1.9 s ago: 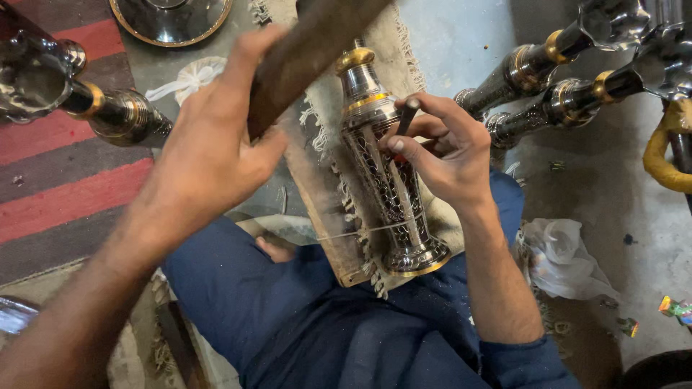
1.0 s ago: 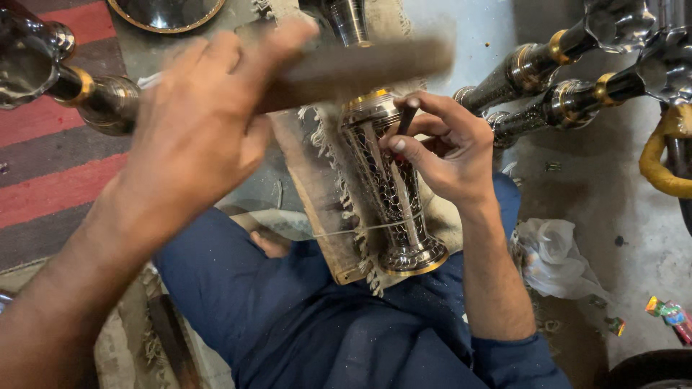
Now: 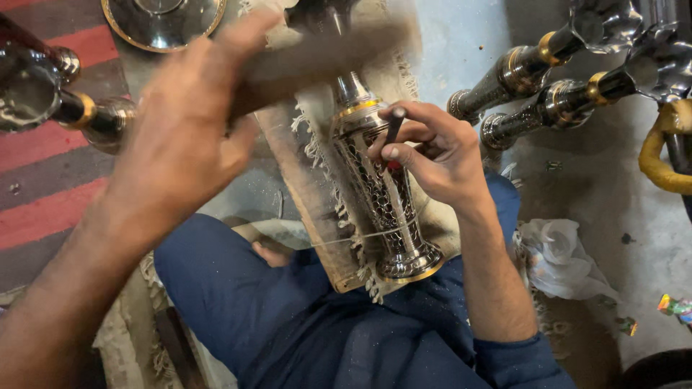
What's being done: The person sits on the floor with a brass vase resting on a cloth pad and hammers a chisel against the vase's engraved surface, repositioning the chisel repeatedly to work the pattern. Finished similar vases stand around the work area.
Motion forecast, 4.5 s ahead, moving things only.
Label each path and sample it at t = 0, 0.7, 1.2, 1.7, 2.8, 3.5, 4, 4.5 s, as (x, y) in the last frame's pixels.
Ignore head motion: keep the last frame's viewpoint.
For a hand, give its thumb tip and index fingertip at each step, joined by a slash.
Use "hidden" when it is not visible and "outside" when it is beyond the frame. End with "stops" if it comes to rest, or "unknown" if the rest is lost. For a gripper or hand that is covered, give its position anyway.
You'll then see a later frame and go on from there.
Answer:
wooden mallet stick: (270, 78) (261, 49) (228, 157) (270, 156) (264, 139) (257, 130) (263, 119) (243, 149)
small metal chisel: (391, 136) (387, 129) (388, 137) (375, 140) (372, 142) (372, 145) (377, 137) (359, 136)
left hand: (247, 120)/(268, 30) (251, 110)/(286, 26) (292, 201)/(263, 153) (261, 200)/(250, 140) (239, 166)/(268, 99) (231, 154)/(259, 86) (246, 164)/(251, 81) (218, 178)/(240, 113)
right hand: (389, 149)/(388, 109) (382, 145)/(386, 106) (390, 155)/(384, 111) (376, 153)/(372, 110) (373, 158)/(367, 121) (373, 162)/(368, 119) (376, 153)/(370, 113) (366, 153)/(354, 115)

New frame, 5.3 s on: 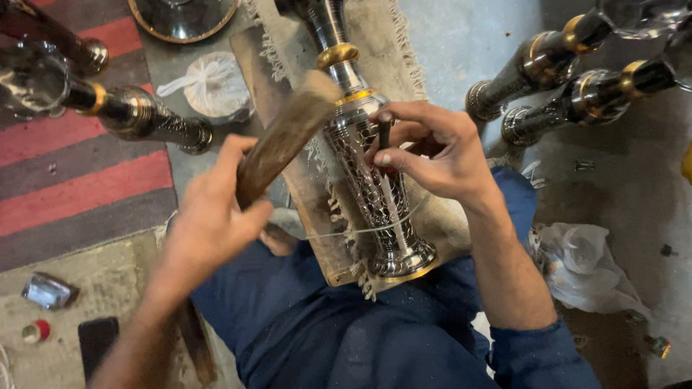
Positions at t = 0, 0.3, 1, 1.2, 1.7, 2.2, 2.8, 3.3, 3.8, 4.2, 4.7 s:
wooden mallet stick: (276, 149) (258, 101) (260, 131) (259, 133) (262, 110) (253, 125) (262, 86) (242, 135) (227, 187) (300, 134) (260, 87)
small metal chisel: (384, 140) (383, 142) (380, 146) (380, 149) (377, 151) (375, 150) (376, 144) (428, 116) (420, 139) stops
left hand: (263, 201)/(254, 149) (247, 170)/(230, 90) (227, 145)/(269, 85) (230, 139)/(272, 86) (249, 150)/(253, 59) (229, 140)/(270, 81) (251, 147)/(249, 35) (224, 188)/(222, 115) (300, 213)/(270, 174) (271, 171)/(278, 113) (269, 112)/(328, 43)
right hand: (383, 158)/(381, 113) (381, 158)/(381, 114) (377, 162)/(376, 117) (379, 166)/(376, 122) (379, 168)/(372, 129) (378, 167)/(366, 128) (375, 160)/(367, 122) (421, 120)/(435, 82) (406, 151)/(418, 119) (412, 151)/(431, 116) (409, 154)/(433, 120)

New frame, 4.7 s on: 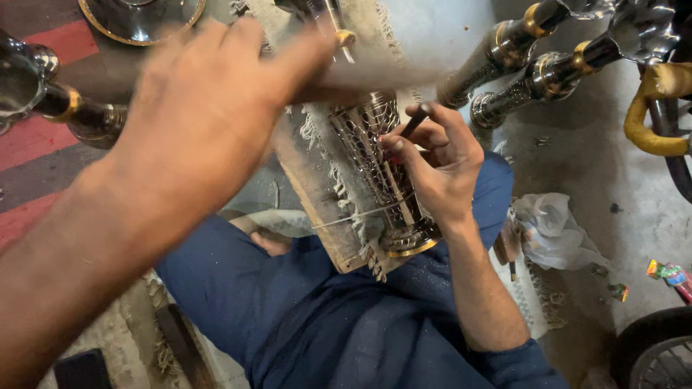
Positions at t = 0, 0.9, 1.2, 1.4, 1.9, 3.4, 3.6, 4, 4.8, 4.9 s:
wooden mallet stick: (259, 78) (317, 68) (271, 76) (270, 74) (277, 57) (302, 95) (310, 76) (286, 108) (246, 111) (304, 90)
left hand: (268, 104)/(327, 31) (278, 106)/(318, 24) (263, 75)/(318, 32) (259, 74)/(326, 28) (264, 67)/(319, 16) (266, 142)/(288, 63) (269, 113)/(291, 35) (264, 144)/(277, 70) (261, 111)/(295, 46) (268, 124)/(290, 48)
right hand: (396, 141)/(415, 107) (395, 138)/(412, 103) (394, 140)/(407, 105) (391, 139)/(408, 103) (387, 140)/(399, 102) (404, 140)/(420, 102) (405, 140)/(422, 101) (406, 130)/(425, 97) stops

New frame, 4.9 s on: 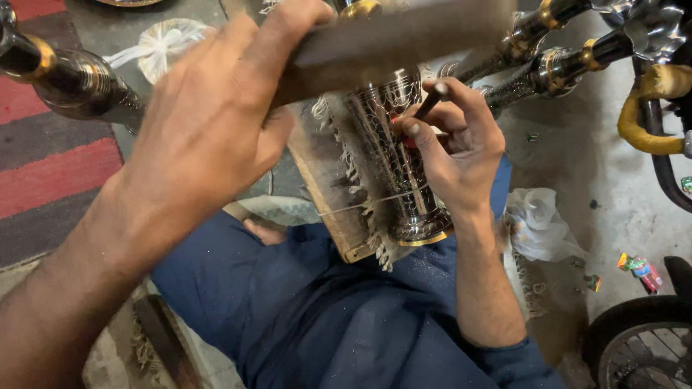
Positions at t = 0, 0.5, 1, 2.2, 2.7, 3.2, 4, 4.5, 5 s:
wooden mallet stick: (330, 59) (263, 74) (267, 56) (277, 221) (272, 219) (273, 148) (254, 81) (327, 69) (283, 63)
small metal chisel: (422, 111) (418, 114) (419, 112) (476, 133) (416, 119) stops
left hand: (277, 99)/(312, 12) (267, 76)/(311, 5) (267, 80)/outside (398, 228)/(428, 205) (304, 226)/(284, 180) (276, 197)/(262, 159) (250, 88)/(317, 28) (293, 101)/(328, 18) (275, 73)/(336, 3)
right hand: (411, 121)/(434, 85) (412, 121)/(438, 78) (409, 125)/(440, 78) (469, 133)/(494, 112) (408, 130)/(420, 97) (398, 136)/(409, 97) (404, 132)/(422, 91) stops

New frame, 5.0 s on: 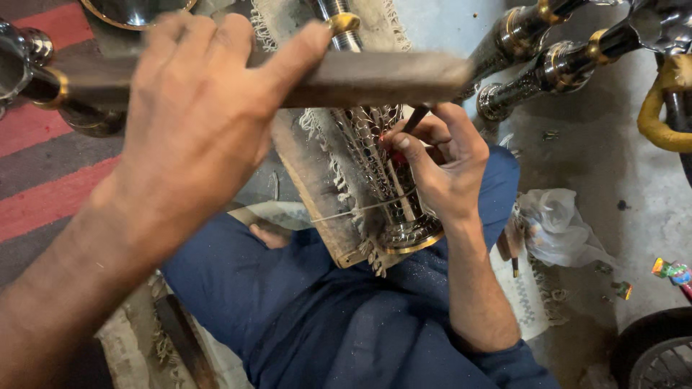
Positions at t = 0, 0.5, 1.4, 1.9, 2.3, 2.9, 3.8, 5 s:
wooden mallet stick: (265, 81) (319, 59) (301, 86) (299, 104) (274, 127) (290, 85) (311, 86) (266, 116)
small metal chisel: (410, 125) (409, 125) (419, 121) (405, 137) (391, 136) (411, 134) stops
left hand: (264, 89)/(310, 21) (271, 103)/(309, 24) (274, 142)/(273, 69) (275, 157)/(276, 83) (251, 146)/(276, 83) (280, 143)/(267, 44) (272, 136)/(297, 58) (252, 132)/(288, 68)
right hand: (399, 135)/(417, 98) (397, 139)/(414, 100) (408, 132)/(420, 95) (400, 147)/(403, 110) (394, 149)/(387, 113) (403, 145)/(414, 105) (401, 146)/(411, 106) (402, 145)/(414, 101)

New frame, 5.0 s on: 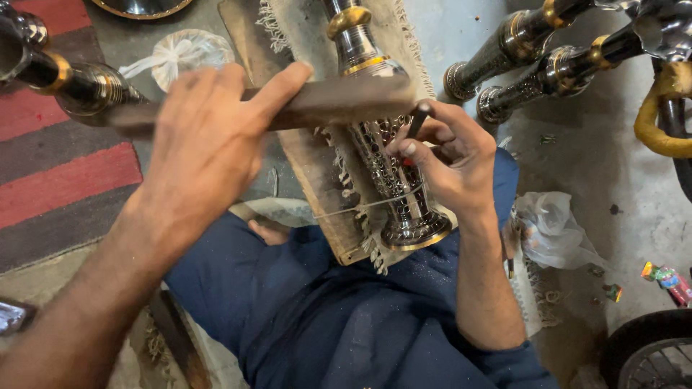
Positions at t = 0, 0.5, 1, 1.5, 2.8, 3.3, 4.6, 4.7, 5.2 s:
wooden mallet stick: (270, 109) (268, 134) (283, 119) (297, 102) (289, 113) (251, 106) (252, 152) (267, 161) (275, 157)
small metal chisel: (413, 130) (408, 141) (407, 139) (409, 139) (402, 139) (407, 137) (391, 141) (385, 139) (380, 140)
left hand: (255, 126)/(295, 61) (309, 182)/(286, 126) (262, 145)/(295, 72) (277, 136)/(292, 59) (275, 141)/(291, 55) (296, 160)/(254, 83) (275, 201)/(259, 165) (271, 206)/(257, 158) (264, 190)/(253, 113)
right hand: (405, 144)/(419, 100) (403, 155)/(403, 117) (402, 153)/(410, 110) (404, 152)/(408, 114) (400, 156)/(397, 118) (402, 155)/(403, 117) (392, 158)/(385, 117) (386, 158)/(381, 119) (380, 158)/(373, 117)

